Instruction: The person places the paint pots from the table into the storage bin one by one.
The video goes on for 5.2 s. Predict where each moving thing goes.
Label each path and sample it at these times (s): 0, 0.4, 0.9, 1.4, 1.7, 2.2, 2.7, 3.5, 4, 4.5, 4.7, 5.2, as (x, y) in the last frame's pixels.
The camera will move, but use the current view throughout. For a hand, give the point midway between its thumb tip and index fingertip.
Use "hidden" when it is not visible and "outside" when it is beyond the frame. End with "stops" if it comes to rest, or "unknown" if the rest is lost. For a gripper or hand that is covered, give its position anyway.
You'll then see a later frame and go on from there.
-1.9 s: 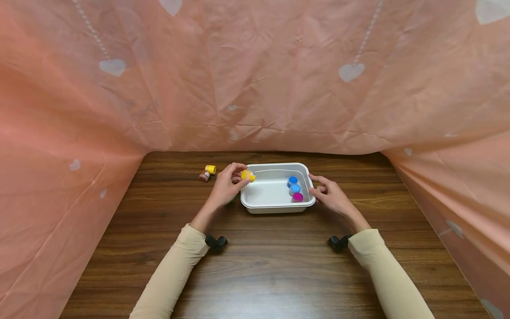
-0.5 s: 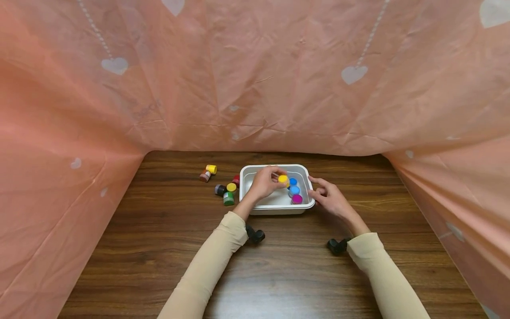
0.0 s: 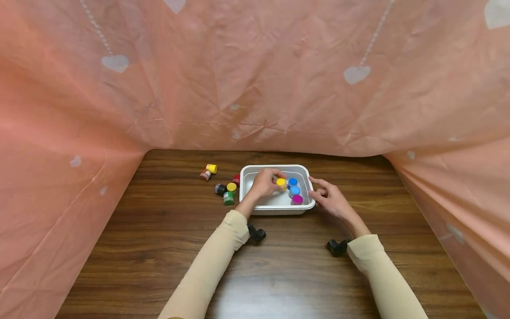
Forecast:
left hand: (290, 183) (287, 184) (286, 184) (285, 183) (285, 182) (285, 181) (287, 179) (268, 177) (237, 188) (234, 197) (234, 199) (235, 205)

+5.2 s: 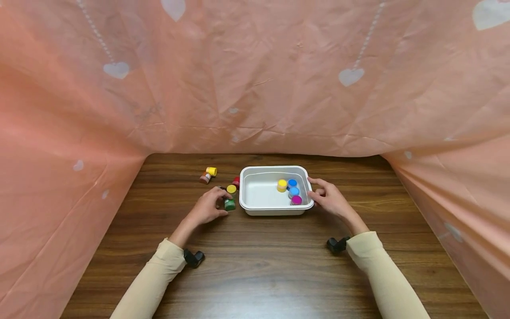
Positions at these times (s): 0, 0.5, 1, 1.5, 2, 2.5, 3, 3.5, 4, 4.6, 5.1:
green paint pot: (229, 204) (230, 204) (228, 202) (231, 190) (233, 186) (238, 185) (250, 184) (269, 187) (280, 188) (283, 191) (282, 193)
left hand: (235, 207) (237, 205) (236, 200) (238, 188) (238, 181) (246, 184) (259, 182) (277, 186) (288, 189) (290, 192) (289, 194)

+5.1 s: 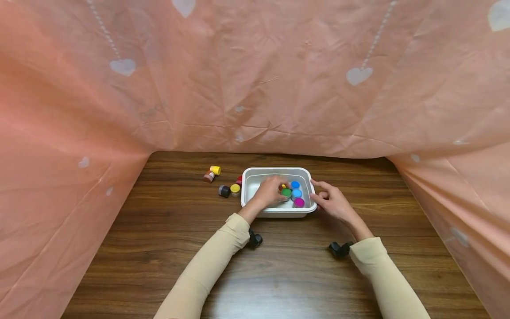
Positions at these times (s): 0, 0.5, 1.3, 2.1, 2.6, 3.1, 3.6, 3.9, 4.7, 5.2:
left hand: (293, 194) (293, 194) (294, 193) (291, 190) (271, 181) (236, 169) (216, 170) (215, 173) stops

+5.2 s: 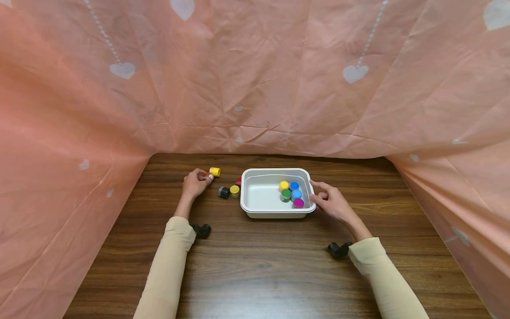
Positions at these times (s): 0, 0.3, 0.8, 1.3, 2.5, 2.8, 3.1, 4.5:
brown paint pot: (208, 177) (208, 177) (209, 174) (217, 171) (257, 183) (268, 188) (274, 188) (285, 199)
left hand: (213, 176) (213, 175) (215, 171) (223, 170) (263, 182) (274, 187) (281, 188) (295, 200)

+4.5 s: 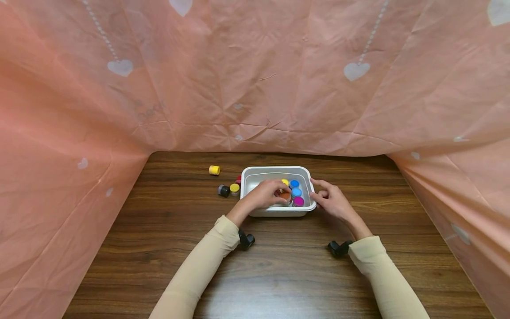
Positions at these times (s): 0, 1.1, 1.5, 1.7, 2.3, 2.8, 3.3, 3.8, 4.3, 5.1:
black paint pot: (223, 191) (223, 191) (223, 191) (223, 191) (223, 191) (223, 191) (223, 191) (223, 190) (221, 188) (229, 176)
left hand: (295, 199) (296, 203) (296, 202) (297, 201) (271, 177) (231, 177) (227, 187) (228, 191) (225, 188) (234, 175)

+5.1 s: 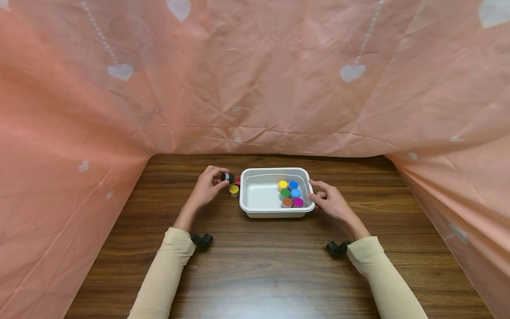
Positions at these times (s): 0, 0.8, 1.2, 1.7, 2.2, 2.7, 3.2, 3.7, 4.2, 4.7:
black paint pot: (228, 177) (243, 175) (252, 177) (262, 179) (268, 180) (272, 182) (271, 184) stops
left hand: (233, 177) (248, 174) (259, 176) (269, 178) (276, 180) (281, 182) stops

